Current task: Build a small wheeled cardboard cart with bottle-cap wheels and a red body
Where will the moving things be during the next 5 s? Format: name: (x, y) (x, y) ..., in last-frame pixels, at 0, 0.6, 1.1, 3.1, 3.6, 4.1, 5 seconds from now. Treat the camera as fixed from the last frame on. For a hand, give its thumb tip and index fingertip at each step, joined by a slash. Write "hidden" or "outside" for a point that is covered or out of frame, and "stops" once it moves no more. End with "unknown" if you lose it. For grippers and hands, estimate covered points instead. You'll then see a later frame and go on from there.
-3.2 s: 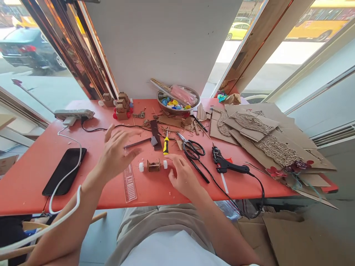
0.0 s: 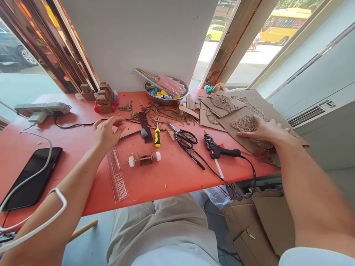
cardboard sheet with twine vase and red flowers: hidden hidden (235, 96) (147, 151) (149, 151) (150, 151) (155, 133)

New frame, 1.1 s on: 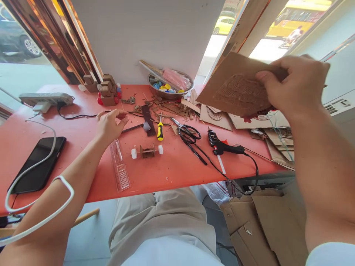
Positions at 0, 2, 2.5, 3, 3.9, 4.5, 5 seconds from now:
cardboard sheet with twine vase and red flowers: (243, 90) (172, 131) (171, 132) (171, 131) (167, 115) (168, 99) (169, 99)
right hand: (248, 72)/(249, 76) (174, 117)/(173, 117) (174, 119)/(175, 122) (174, 116)/(174, 121) (161, 90)/(156, 92) (175, 132)/(175, 136) (168, 142)/(170, 136)

